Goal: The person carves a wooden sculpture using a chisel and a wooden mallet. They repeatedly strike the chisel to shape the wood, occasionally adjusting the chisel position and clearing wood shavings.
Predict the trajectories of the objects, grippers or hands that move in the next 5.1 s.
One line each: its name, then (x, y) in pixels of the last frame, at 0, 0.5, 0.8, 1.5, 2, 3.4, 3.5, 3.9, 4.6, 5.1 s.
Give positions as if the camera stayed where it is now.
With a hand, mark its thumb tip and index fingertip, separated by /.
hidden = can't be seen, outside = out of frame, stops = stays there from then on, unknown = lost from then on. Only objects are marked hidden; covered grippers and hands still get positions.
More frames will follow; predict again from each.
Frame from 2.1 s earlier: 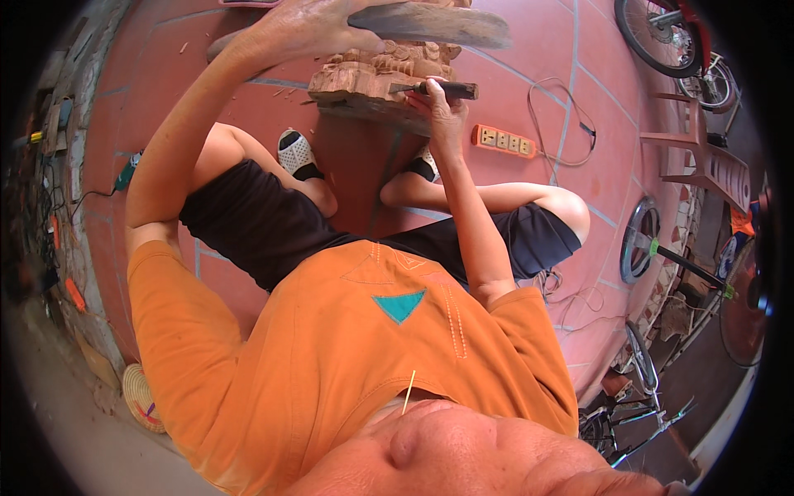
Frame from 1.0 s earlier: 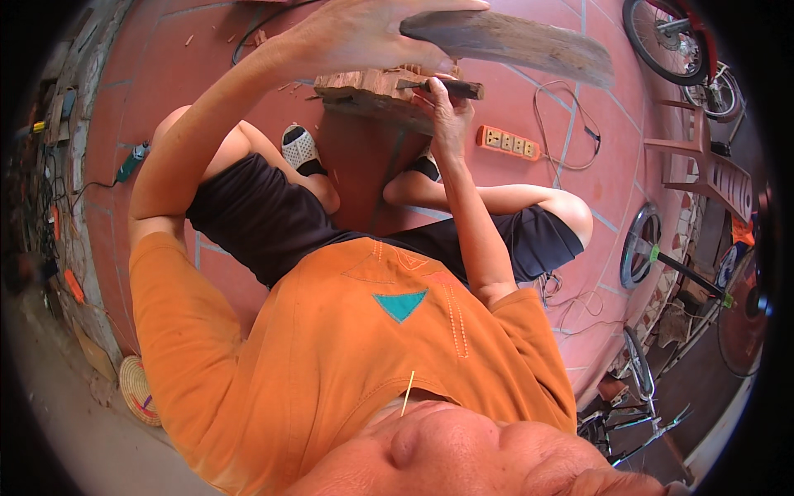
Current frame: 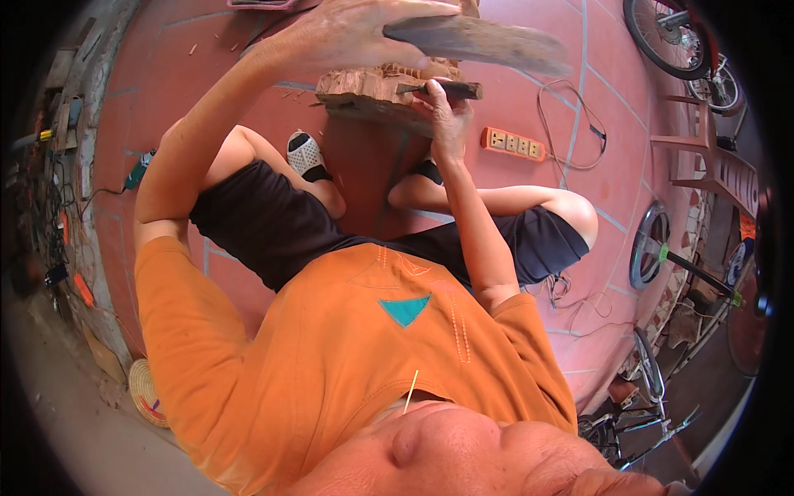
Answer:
long wooden mallet: (407, 31) (394, 32) (372, 7) (300, 101) (316, 109) (306, 94) (303, 94) (278, 94) (299, 97) (305, 96)
dark-handled chisel: (442, 89) (444, 86) (440, 85) (414, 44) (380, 36) (371, 54) (368, 55) (369, 56) (403, 40) (389, 44)
left hand: (418, 60)/(442, 10) (411, 61)/(427, 16) (392, 39)/outside (317, 120)/(322, 103) (338, 143)/(321, 130) (333, 116)/(314, 97) (336, 117)/(315, 96) (316, 109)/(298, 95) (327, 119)/(309, 98) (333, 120)/(309, 90)
right hand: (433, 82)/(432, 78) (437, 79)/(435, 78) (423, 80)/(427, 78) (391, 57)/(415, 41) (364, 57)/(379, 33) (361, 76)/(365, 41) (359, 77)/(361, 43) (359, 76)/(361, 42) (391, 52)/(392, 30) (382, 59)/(378, 28)

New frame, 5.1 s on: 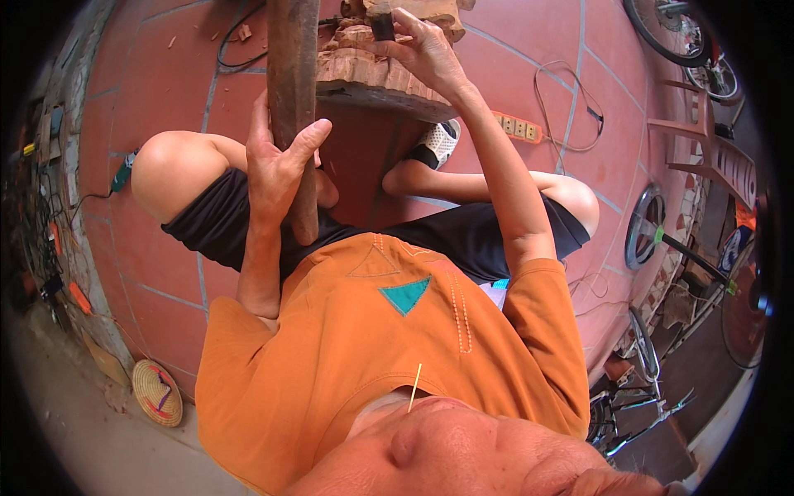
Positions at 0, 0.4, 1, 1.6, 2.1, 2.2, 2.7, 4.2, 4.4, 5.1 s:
long wooden mallet: (293, 92) (299, 84) (318, 89) (308, 99) (286, 99) (288, 100) (311, 102) (332, 105) (309, 98) (283, 94)
dark-handled chisel: (383, 31) (376, 34) (369, 38) (390, 37) (380, 40) (379, 41) (373, 50) (384, 52) (378, 52) (362, 54)
left hand: (325, 117)/(297, 84) (333, 110)/(302, 74) (337, 111)/(312, 80) (335, 126)/(311, 93) (318, 128)/(289, 92) (319, 128)/(290, 94) (332, 129)/(303, 85) (351, 131)/(335, 113) (337, 128)/(319, 107) (331, 112)/(306, 92)
right hand: (375, 46)/(371, 14) (365, 51)/(368, 19) (360, 56)/(366, 23) (376, 55)/(381, 32) (368, 61)/(377, 37) (366, 61)/(375, 37) (361, 71)/(367, 34) (371, 69)/(378, 39) (370, 71)/(375, 45) (354, 74)/(359, 39)

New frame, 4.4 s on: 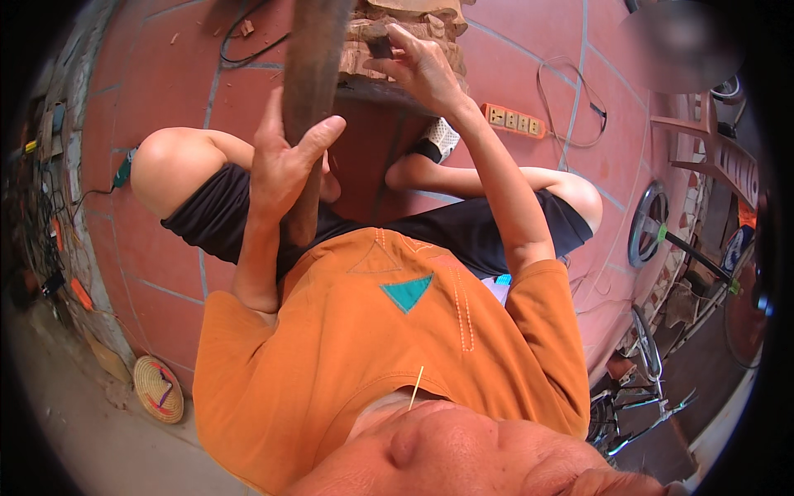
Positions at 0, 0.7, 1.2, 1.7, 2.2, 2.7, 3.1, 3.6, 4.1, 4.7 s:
long wooden mallet: (310, 89) (285, 85) (277, 87) (280, 86) (299, 95) (308, 98) (261, 92) (294, 89) (270, 83) (286, 78)
dark-handled chisel: (380, 46) (364, 47) (359, 46) (355, 45) (354, 46) (365, 46) (408, 31) (387, 33) (374, 41) (371, 40)
left hand: (338, 119)/(320, 99) (332, 103)/(307, 84) (317, 109)/(303, 96) (309, 110)/(295, 100) (309, 114)/(305, 106) (327, 118)/(314, 106) (290, 99)/(281, 95) (322, 106)/(310, 95) (299, 101)/(283, 85) (318, 102)/(303, 84)
right hand: (372, 64)/(377, 38) (356, 68)/(361, 33) (353, 68)/(357, 35) (352, 68)/(354, 36) (351, 67)/(351, 38) (357, 64)/(357, 34) (392, 46)/(393, 26) (386, 49)/(376, 26) (364, 63)/(372, 30) (366, 59)/(368, 32)

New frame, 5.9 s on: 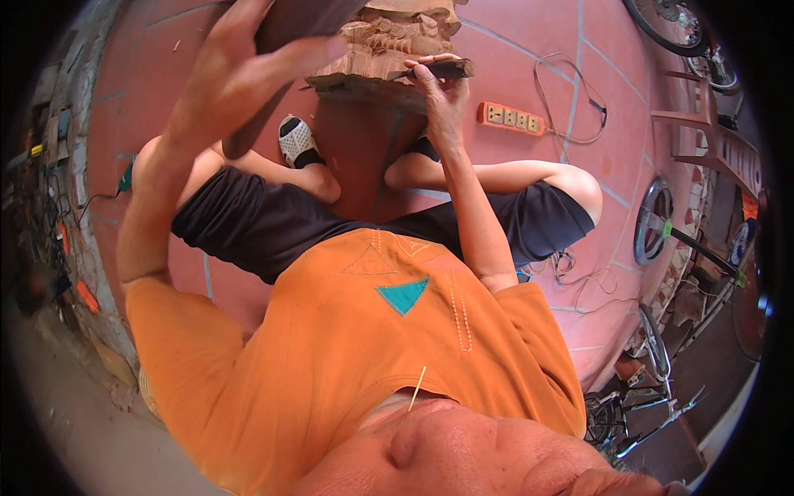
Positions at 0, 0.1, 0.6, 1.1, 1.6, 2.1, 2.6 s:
long wooden mallet: (292, 27) (306, 11) (383, 61) (388, 51) (378, 12) (383, 11) (408, 26)
dark-handled chisel: (437, 69) (438, 71) (425, 73) (413, 76) (437, 85) (444, 76) (435, 68)
left hand: (323, 49)/outside (348, 38)/outside (379, 78)/(439, 38) (389, 64)/(436, 25) (393, 33)/outside (388, 32)/outside (411, 51)/(458, 1)

